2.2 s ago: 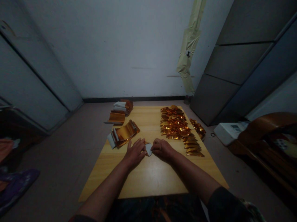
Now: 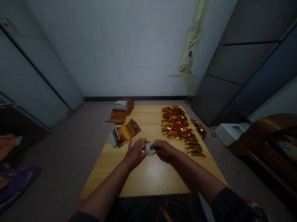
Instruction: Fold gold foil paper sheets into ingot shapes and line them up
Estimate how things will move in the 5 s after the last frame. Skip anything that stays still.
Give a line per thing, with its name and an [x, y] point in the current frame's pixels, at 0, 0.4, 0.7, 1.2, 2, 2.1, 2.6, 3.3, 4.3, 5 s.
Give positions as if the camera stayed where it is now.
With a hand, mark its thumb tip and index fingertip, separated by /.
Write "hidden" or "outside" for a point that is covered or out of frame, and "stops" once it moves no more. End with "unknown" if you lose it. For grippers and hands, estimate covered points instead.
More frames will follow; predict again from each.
left hand: [146, 152]/[147, 148] [146, 152]/[147, 148] [146, 153]/[146, 150] [147, 153]/[147, 147] [147, 152]/[146, 151] [148, 152]/[146, 151] [147, 150]/[147, 142] [145, 152]/[147, 140] [146, 149]/[148, 147] [147, 146]/[148, 148]
right hand: [160, 152]/[151, 151] [153, 152]/[151, 152] [152, 151]/[150, 150] [150, 149]/[150, 148] [156, 147]/[152, 144] [157, 147]/[153, 144] [154, 147]/[150, 146] [151, 157]/[149, 157] [152, 155]/[151, 152] [157, 149]/[154, 148]

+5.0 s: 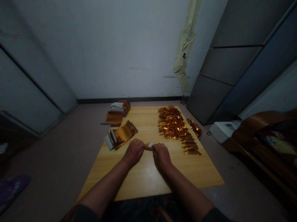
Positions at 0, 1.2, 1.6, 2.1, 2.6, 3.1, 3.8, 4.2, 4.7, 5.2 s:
left hand: [144, 147]/[145, 149] [147, 142]/[148, 143] [148, 142]/[148, 143] [147, 143]/[149, 144] [148, 144]/[148, 146] [148, 145]/[148, 144] [145, 148]/[147, 147] [145, 149]/[147, 148] [144, 150]/[147, 148] [144, 150]/[149, 147]
right hand: [154, 150]/[151, 149] [156, 145]/[156, 146] [157, 146]/[157, 145] [157, 146]/[157, 149] [157, 147]/[157, 150] [154, 145]/[153, 145] [150, 146]/[153, 145] [150, 148]/[153, 144] [157, 147]/[155, 146] [158, 147]/[155, 145]

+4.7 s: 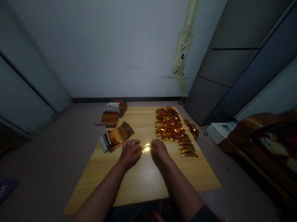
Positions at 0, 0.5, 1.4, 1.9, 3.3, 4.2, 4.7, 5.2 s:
gold foil paper ingot: [146, 148] [147, 148] [145, 149] [144, 149] [148, 148] [144, 147] [141, 150] [140, 151]
left hand: [140, 152]/[143, 150] [139, 152]/[145, 148] [139, 153]/[145, 148] [139, 153]/[144, 147] [144, 149]/[150, 144] [144, 146]/[145, 143] [138, 151]/[139, 150] [136, 154]/[138, 151]
right hand: [154, 149]/[151, 148] [155, 148]/[152, 147] [152, 146]/[149, 144] [148, 145]/[149, 143] [153, 143]/[152, 144] [149, 145]/[146, 145] [145, 149]/[144, 146] [143, 150]/[143, 146]

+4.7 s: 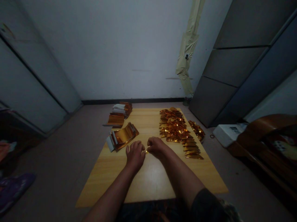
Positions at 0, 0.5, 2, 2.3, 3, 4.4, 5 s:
left hand: [143, 152]/[143, 151] [141, 155]/[143, 151] [142, 151]/[142, 141] [144, 146]/[141, 138] [147, 148]/[145, 143] [144, 145]/[143, 144] [147, 145]/[144, 149]

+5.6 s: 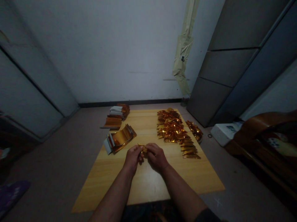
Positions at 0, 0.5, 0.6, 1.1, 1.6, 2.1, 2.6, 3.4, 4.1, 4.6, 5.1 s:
left hand: [144, 146]/[142, 150] [144, 146]/[142, 150] [143, 146]/[142, 150] [143, 147]/[143, 149] [142, 148]/[140, 148] [143, 147]/[140, 147] [143, 150]/[141, 145] [144, 154]/[142, 145] [146, 154]/[143, 144] [147, 153]/[140, 141] [146, 151]/[139, 141]
right hand: [149, 153]/[143, 148] [149, 152]/[149, 146] [150, 151]/[150, 147] [150, 152]/[149, 151] [150, 153]/[149, 153] [149, 154]/[149, 154] [149, 152]/[149, 153] [148, 150]/[147, 154] [149, 149]/[149, 153] [149, 149]/[149, 153] [147, 152]/[148, 149]

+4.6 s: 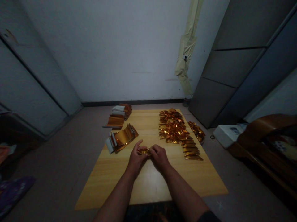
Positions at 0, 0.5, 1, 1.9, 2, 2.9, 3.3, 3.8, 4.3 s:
gold foil paper sheet: [123, 136] [123, 136] [123, 136] [123, 136] [123, 136] [125, 132] [124, 133] [144, 141] [144, 141]
left hand: [148, 153]/[142, 141] [147, 151]/[140, 141] [147, 151]/[139, 140] [145, 149]/[143, 146] [138, 143]/[138, 141] [133, 137]/[133, 139] [133, 137]/[134, 138] [142, 150]/[144, 147] [141, 150]/[144, 148]
right hand: [151, 149]/[150, 154] [148, 152]/[150, 149] [153, 150]/[154, 149] [163, 132]/[162, 134] [158, 144]/[157, 146] [155, 148]/[154, 150] [155, 148]/[154, 149] [156, 146]/[154, 141] [148, 154]/[147, 152]

